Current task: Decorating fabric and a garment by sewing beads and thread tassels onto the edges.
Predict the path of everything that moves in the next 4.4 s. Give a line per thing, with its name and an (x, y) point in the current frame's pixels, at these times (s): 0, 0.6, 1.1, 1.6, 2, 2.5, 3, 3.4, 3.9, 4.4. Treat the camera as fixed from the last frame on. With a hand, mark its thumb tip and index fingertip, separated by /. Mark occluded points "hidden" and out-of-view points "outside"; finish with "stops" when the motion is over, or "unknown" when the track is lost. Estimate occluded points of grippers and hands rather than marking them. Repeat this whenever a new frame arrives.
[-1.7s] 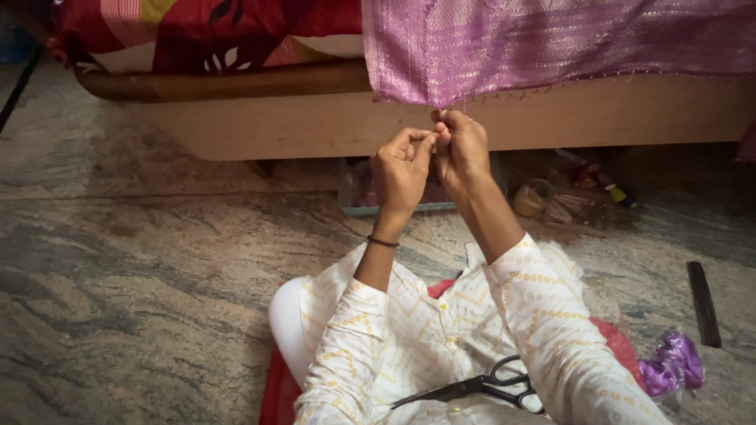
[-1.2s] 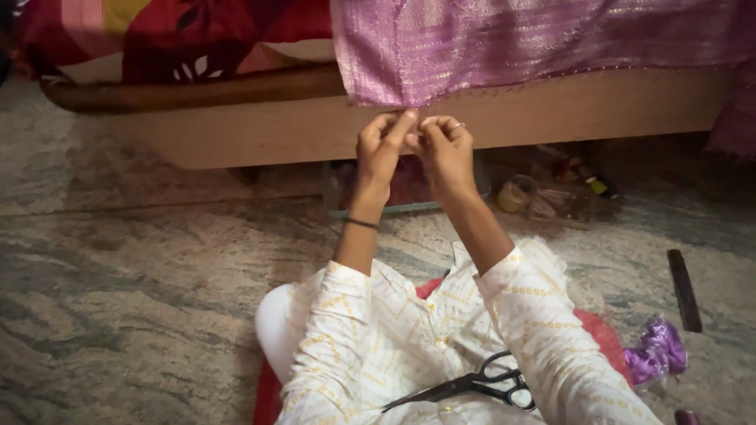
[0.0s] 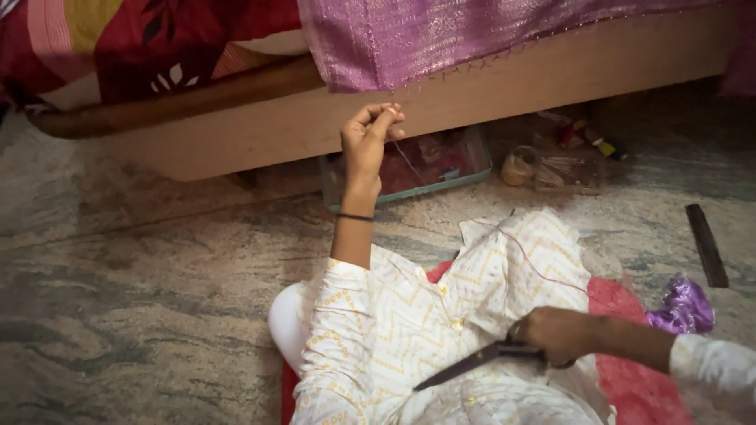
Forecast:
black-handled scissors: (490, 352) (510, 151) (495, 144) (493, 139) (494, 135) (529, 198) (468, 372) (468, 368) (470, 370) (473, 372)
left hand: (389, 109)/(395, 106) (386, 108)/(391, 109) (386, 112)/(390, 112) (386, 113)/(390, 114) (386, 112)/(389, 112) (370, 109)/(364, 107) (383, 85)/(374, 94) (387, 88)/(383, 92) (392, 85)/(388, 88) (391, 90)/(384, 97)
right hand: (543, 361)/(529, 347) (517, 201)/(544, 184) (506, 184)/(531, 168) (510, 179)/(539, 158) (528, 161)/(529, 135) (534, 224)/(538, 205) (513, 388)/(506, 369) (511, 392)/(504, 366) (510, 393)/(505, 371) (514, 395)/(509, 373)

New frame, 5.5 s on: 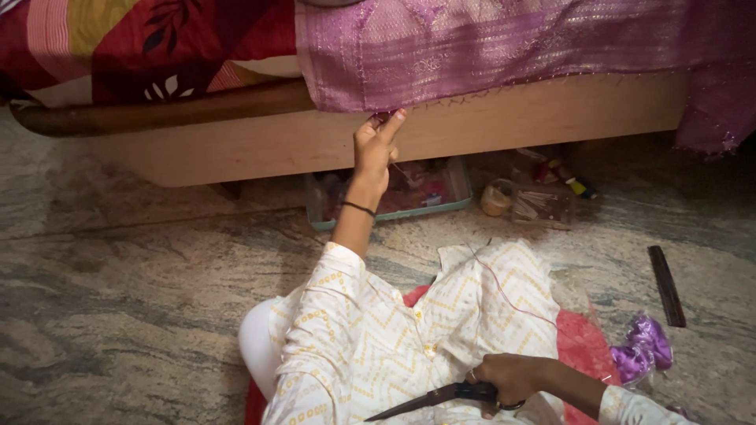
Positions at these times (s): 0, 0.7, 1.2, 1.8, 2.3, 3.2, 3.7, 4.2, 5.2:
black-handled scissors: (446, 393) (443, 400) (441, 397) (436, 397) (438, 399) (440, 396) (439, 394) (443, 374) (437, 382)
purple thread with needle: (400, 172) (404, 181) (412, 178) (424, 183) (424, 190) (488, 288) (487, 289) (476, 269) (420, 277)
left hand: (402, 113)/(397, 121) (407, 122)/(401, 125) (408, 123)/(408, 123) (420, 124)/(413, 130) (423, 131)/(418, 135) (418, 123)/(416, 124) (429, 155)/(427, 156) (315, 204)/(313, 206) (355, 251)/(350, 245)
right hand: (488, 420)/(482, 396) (490, 415)/(469, 400) (484, 419)/(472, 399) (480, 423)/(473, 404) outside/(470, 405) (478, 423)/(468, 404) (484, 423)/(468, 405) (467, 369)/(462, 357) (492, 295)/(485, 291)

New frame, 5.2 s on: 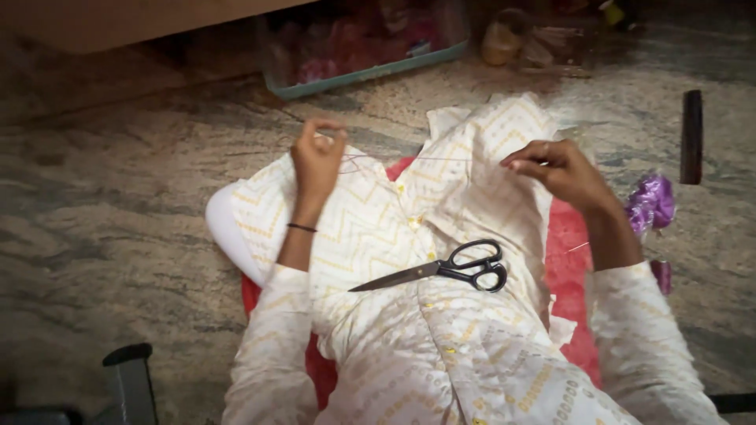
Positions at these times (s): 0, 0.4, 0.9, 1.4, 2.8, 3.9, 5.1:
purple thread with needle: (425, 158) (486, 154) (454, 171) (426, 150) (399, 108) (424, 39) outside
left hand: (346, 134)/(339, 128) (389, 187)/(389, 181) (420, 217)/(423, 220) (416, 139)/(424, 143) (381, 93)/(395, 90) outside outside
right hand: (512, 170)/(504, 166) (578, 117)/(584, 116) (535, 133)/(537, 133) (451, 141)/(451, 132) (409, 117)/(409, 113) outside outside

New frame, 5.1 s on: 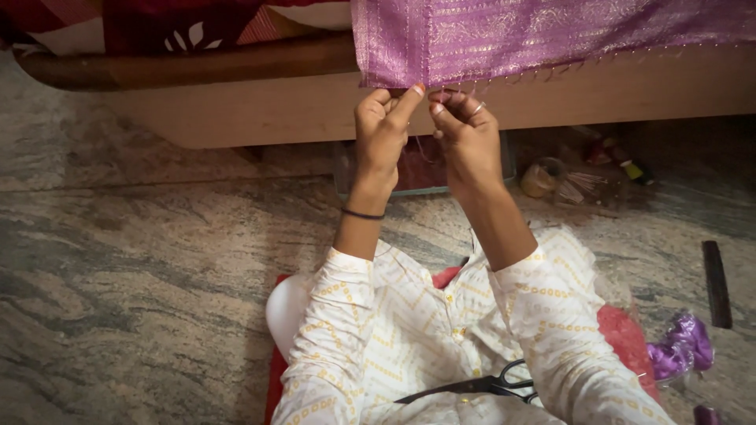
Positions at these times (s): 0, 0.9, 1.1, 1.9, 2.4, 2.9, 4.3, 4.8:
purple thread with needle: (425, 124) (427, 114) (428, 113) (429, 119) (442, 92) (449, 154) (499, 171) (505, 179)
left hand: (417, 87)/(409, 106) (412, 89)/(408, 109) (421, 89)/(420, 102) (423, 96)/(420, 111) (425, 93)/(423, 105) (410, 149)/(418, 142) (425, 108)/(429, 101) (424, 102)/(429, 98)
right hand: (435, 106)/(436, 98) (437, 107)/(438, 98) (436, 108)/(437, 101) (444, 108)/(447, 97) (462, 69)/(463, 68) (481, 186)/(479, 186) (696, 387)/(714, 397) unknown

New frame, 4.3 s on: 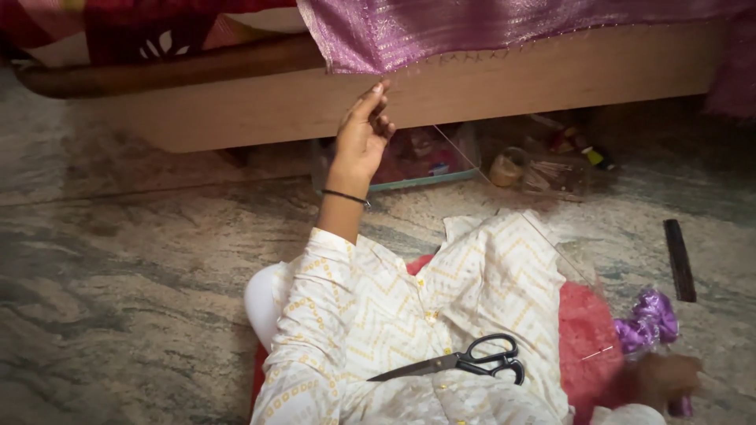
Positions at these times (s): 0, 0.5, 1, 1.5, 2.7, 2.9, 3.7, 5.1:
purple thread with needle: (461, 153) (454, 153) (446, 155) (391, 125) (385, 126) (380, 130) (358, 118) (416, 94)
left hand: (376, 90)/(382, 84) (374, 83)/(380, 80) (370, 87)/(371, 86) (386, 133)/(384, 126) (381, 158)/(376, 154) (376, 159)/(375, 152) (259, 162)/(262, 163) (398, 100)/(398, 102)

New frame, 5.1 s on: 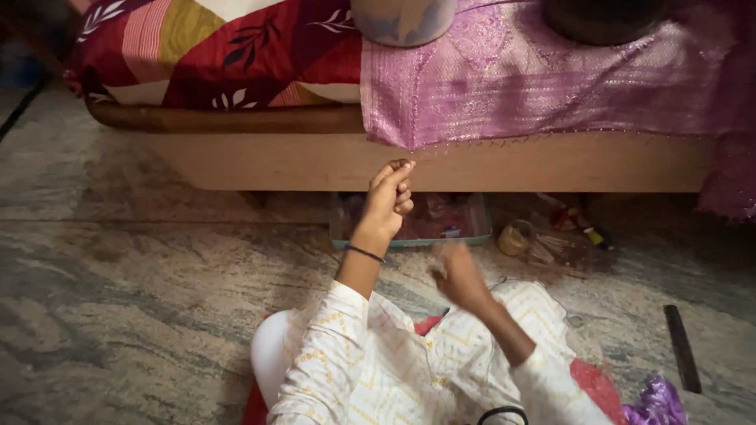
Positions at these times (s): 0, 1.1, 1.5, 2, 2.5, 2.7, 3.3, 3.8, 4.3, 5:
purple thread with needle: (423, 163) (423, 153) (414, 158) (419, 153) (419, 147) (417, 149) (403, 171) (402, 174) (407, 172) (419, 166)
left hand: (406, 166)/(405, 167) (413, 148)/(412, 157) (411, 132)/(409, 151) (413, 156)/(411, 151) (412, 144)/(414, 147) (409, 149)/(413, 147) (392, 174)/(393, 174) (393, 177)/(394, 177) (401, 174)/(400, 177) (410, 163)/(410, 166)
right hand: (435, 268)/(429, 257) (433, 156)/(433, 152) (418, 178)/(414, 167) (424, 143)/(420, 146) (421, 148)/(424, 141) (420, 155)/(421, 151) (420, 160)/(421, 159) (423, 160)/(421, 160) (425, 166)/(424, 167) (430, 163)/(430, 162)

